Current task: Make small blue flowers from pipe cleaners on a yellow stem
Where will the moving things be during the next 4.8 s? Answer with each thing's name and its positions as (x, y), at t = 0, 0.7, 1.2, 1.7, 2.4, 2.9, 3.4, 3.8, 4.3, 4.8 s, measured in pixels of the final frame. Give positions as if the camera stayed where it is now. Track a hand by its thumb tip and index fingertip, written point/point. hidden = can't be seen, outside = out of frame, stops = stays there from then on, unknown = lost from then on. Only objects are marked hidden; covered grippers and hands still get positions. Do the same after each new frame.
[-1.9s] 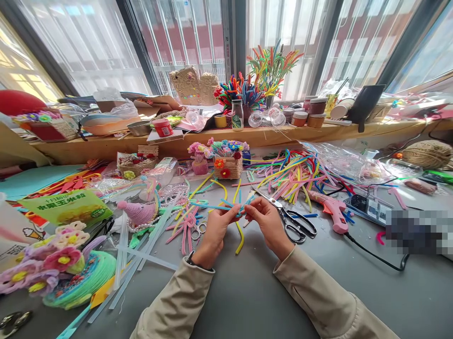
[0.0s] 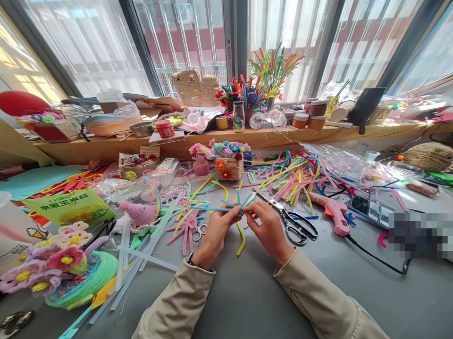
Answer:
right hand: (248, 214)/(244, 212) (248, 208)/(248, 213) (250, 206)/(251, 214) (251, 206)/(252, 210) (254, 205)/(249, 205) (251, 212)/(243, 209) (251, 212)/(247, 211) (251, 210)/(250, 213) (248, 209)/(252, 215) (251, 210)/(253, 214)

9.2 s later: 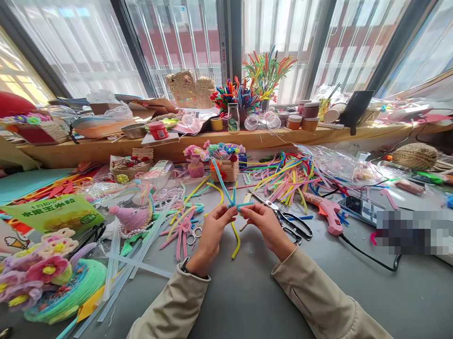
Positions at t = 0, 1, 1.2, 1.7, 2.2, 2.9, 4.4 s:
light blue pipe cleaner flower: (234, 206) (239, 214) stops
left hand: (237, 209)/(237, 208) (241, 212)/(242, 215) (242, 213)/(240, 217) (236, 209)/(233, 210) (239, 211)/(238, 216) (234, 209)/(235, 213) (237, 210)/(235, 211)

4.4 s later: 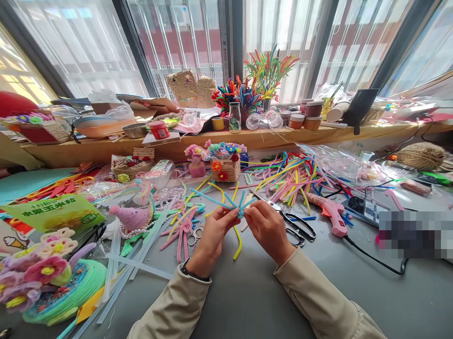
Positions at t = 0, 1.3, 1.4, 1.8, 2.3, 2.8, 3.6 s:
right hand: (248, 215)/(245, 219) (247, 214)/(241, 209) (247, 215)/(240, 210) (245, 215)/(241, 217) (244, 214)/(249, 220) (245, 208)/(245, 215) (245, 214)/(244, 217)

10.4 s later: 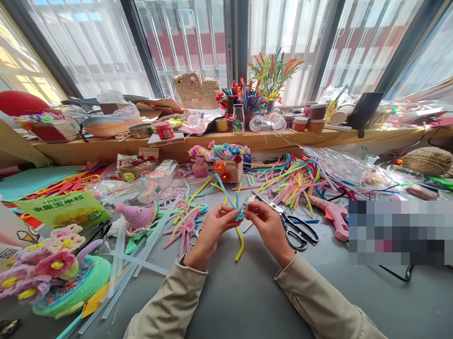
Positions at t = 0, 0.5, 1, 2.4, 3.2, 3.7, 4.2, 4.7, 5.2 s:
left hand: (239, 211)/(234, 215) (238, 211)/(236, 214) (237, 208)/(239, 211) (239, 212)/(239, 212) (240, 211)/(239, 214) (240, 216)/(245, 218) (241, 212)/(239, 214) stops
right hand: (246, 212)/(245, 205) (248, 215)/(241, 211) (248, 217)/(241, 215) (249, 214)/(244, 210) (247, 215)/(243, 217) (245, 214)/(249, 220) (248, 209)/(250, 217) (247, 213)/(245, 218) (246, 212)/(246, 221)

